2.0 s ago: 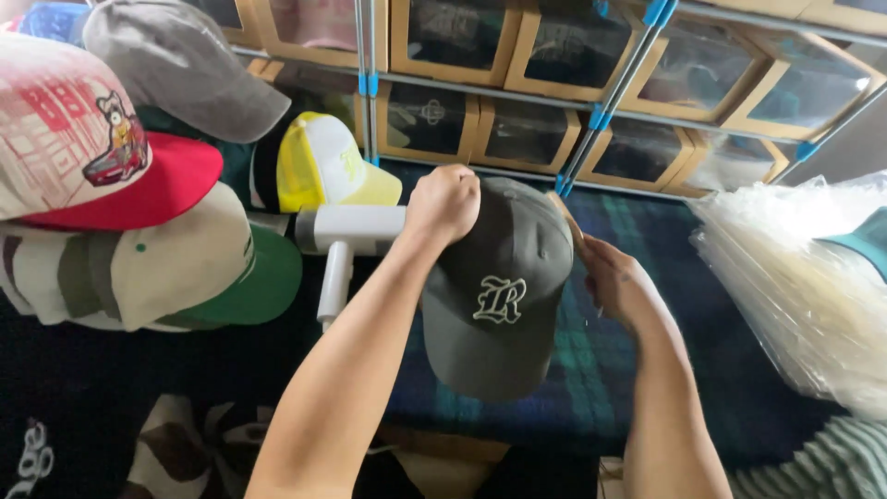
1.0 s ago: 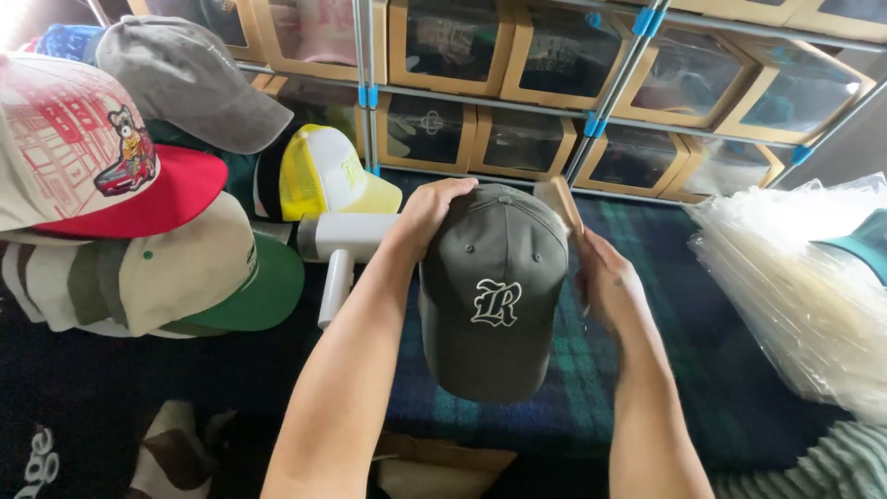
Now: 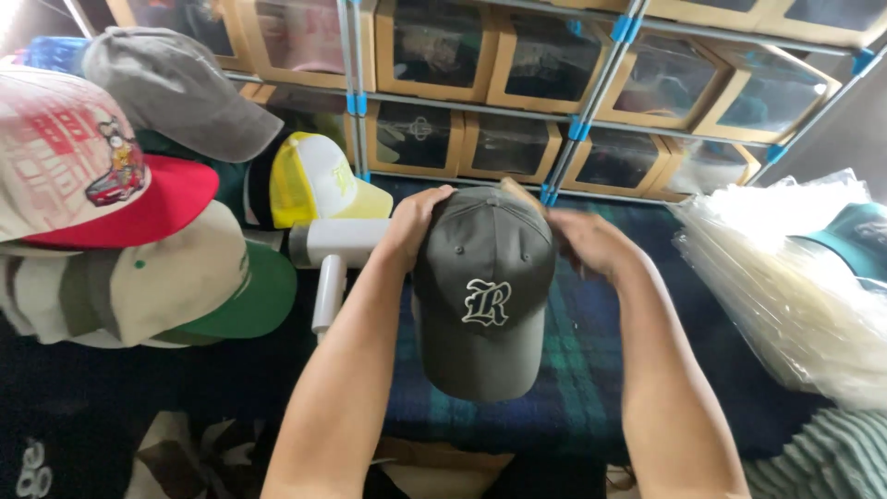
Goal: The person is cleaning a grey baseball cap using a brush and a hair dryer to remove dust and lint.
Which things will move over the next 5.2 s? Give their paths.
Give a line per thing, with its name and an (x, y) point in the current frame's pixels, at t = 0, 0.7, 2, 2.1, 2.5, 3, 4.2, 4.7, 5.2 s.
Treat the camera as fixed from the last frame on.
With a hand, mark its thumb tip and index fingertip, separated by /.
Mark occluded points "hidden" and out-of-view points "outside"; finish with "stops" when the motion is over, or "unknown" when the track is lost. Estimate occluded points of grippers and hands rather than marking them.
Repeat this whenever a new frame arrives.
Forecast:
wooden bristle brush: (529, 201) (552, 214) (580, 179) (514, 159) (521, 214) (404, 235) (539, 106) (533, 198) (520, 226)
left hand: (449, 206)/(462, 194) (454, 190)/(457, 194) (450, 183)/(457, 180) (525, 219)/(510, 187) (506, 240)/(499, 199) (399, 256)/(391, 243) unknown
right hand: (552, 222)/(546, 225) (576, 256)/(568, 239) (578, 236)/(590, 217) (521, 237)/(539, 215) (537, 228)/(531, 230) (540, 227)/(527, 213) (530, 119)/(511, 85) (510, 181)/(493, 154) (517, 145)/(527, 105)

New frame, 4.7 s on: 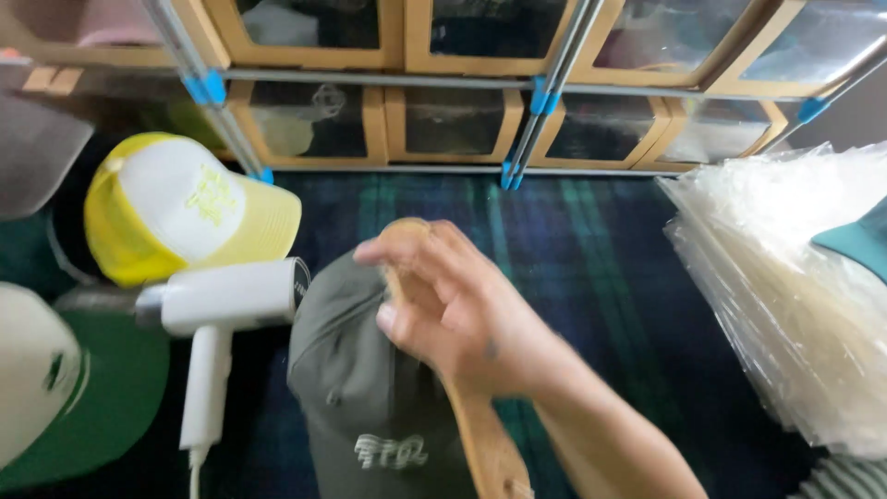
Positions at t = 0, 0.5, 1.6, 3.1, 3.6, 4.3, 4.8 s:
wooden bristle brush: (432, 333) (388, 442) (333, 256) (249, 475) (288, 374) (313, 303) (375, 249)
dark grey baseball cap with R logo: (377, 402) (377, 402) (377, 402) (403, 409) (403, 420) (411, 399) (417, 369)
right hand: (395, 304)/(363, 254) (349, 335)/(361, 254) (478, 319)/(466, 322) (444, 316)/(433, 282) (427, 326)/(416, 296) (469, 302)/(461, 274) (493, 309)/(485, 300)

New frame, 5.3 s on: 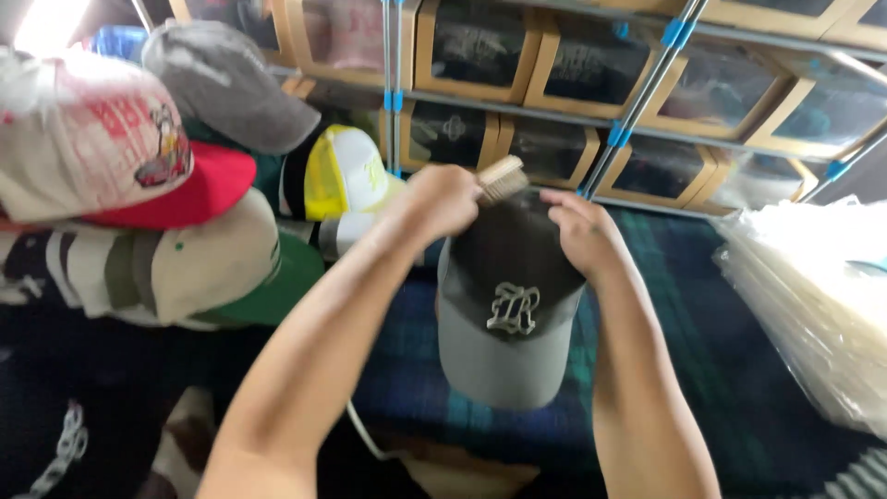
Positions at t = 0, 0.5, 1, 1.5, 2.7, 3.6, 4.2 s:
wooden bristle brush: (493, 180) (440, 232) (412, 264) (504, 209) (423, 251) (416, 275) (441, 202)
left hand: (453, 194)/(454, 204) (432, 277)/(429, 234) (412, 295)/(414, 271) (491, 250)/(490, 227) (421, 262)/(424, 240) (415, 295)/(423, 285) (418, 225)/(421, 216)
right hand: (559, 208)/(544, 195) (538, 195)/(517, 197) (554, 190)/(530, 188) (543, 197)/(533, 195) (560, 190)/(549, 186) (577, 214)/(552, 196) (570, 194)/(571, 200)

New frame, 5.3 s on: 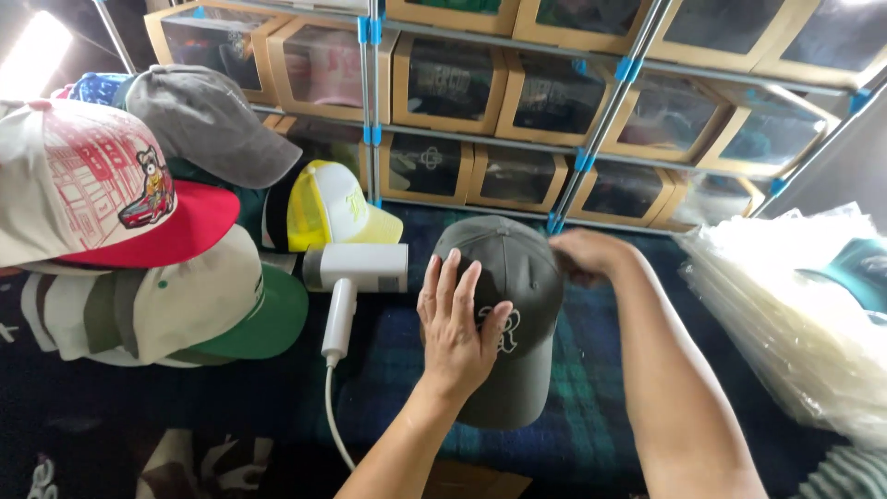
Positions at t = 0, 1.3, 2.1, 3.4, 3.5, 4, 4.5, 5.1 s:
wooden bristle brush: (557, 245) (538, 225) (527, 273) (518, 404) (582, 365) (592, 359) (500, 429) (557, 367)
left hand: (510, 308)/(477, 266) (494, 218)/(492, 222) (479, 221)/(489, 216) stops
right hand: (548, 250)/(539, 260) (575, 254)/(565, 239) (569, 329)/(569, 296) (558, 422)/(568, 421) (599, 397)/(610, 410) (609, 393)/(624, 409) (540, 438)/(553, 443) (577, 382)/(592, 367)

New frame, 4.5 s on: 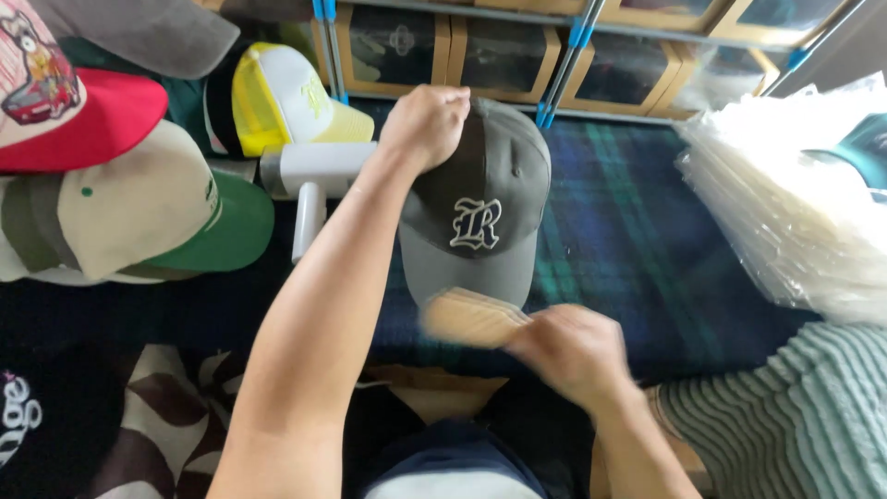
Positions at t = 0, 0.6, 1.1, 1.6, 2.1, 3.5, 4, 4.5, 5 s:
wooden bristle brush: (482, 323) (542, 259) (584, 152) (497, 269) (554, 121) (556, 167) (510, 123) (522, 91) (539, 105)
left hand: (459, 98)/(464, 94) (452, 101)/(465, 96) (459, 109)/(467, 105) (459, 103)/(467, 96) (452, 107)/(464, 102) (450, 105)/(458, 99) (444, 104)/(450, 111) (453, 106)/(457, 89) (454, 112)/(459, 97)
right hand: (523, 328)/(536, 332) (562, 272)/(578, 256) (592, 198)/(595, 220) (533, 267)/(555, 272) (574, 168)/(570, 190) (576, 201)/(566, 183) (562, 161)/(550, 133) (556, 116)/(539, 121) (569, 128)/(560, 128)

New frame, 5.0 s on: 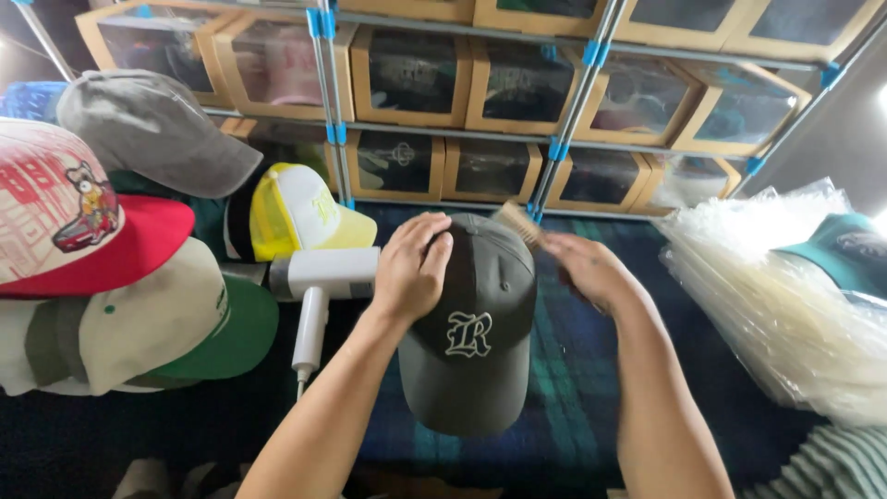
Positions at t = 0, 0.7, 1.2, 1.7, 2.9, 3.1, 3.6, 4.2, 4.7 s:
wooden bristle brush: (524, 226) (546, 316) (547, 292) (527, 235) (451, 215) (417, 227) (412, 226) (392, 230) (376, 282)
left hand: (445, 238)/(450, 223) (436, 237)/(450, 227) (436, 237)/(452, 226) (440, 237)/(450, 228) (440, 211)/(429, 231) (419, 221)/(405, 234) (406, 221)/(394, 233) (376, 256)/(375, 251) (363, 311)/(363, 289)
right hand: (552, 247)/(544, 245) (563, 348)/(553, 322) (560, 305)/(550, 292) (548, 260)/(537, 269) (482, 301)/(485, 278) (481, 301)/(483, 278) (482, 291)/(485, 271) (508, 233)/(492, 230) (484, 218)/(479, 217)

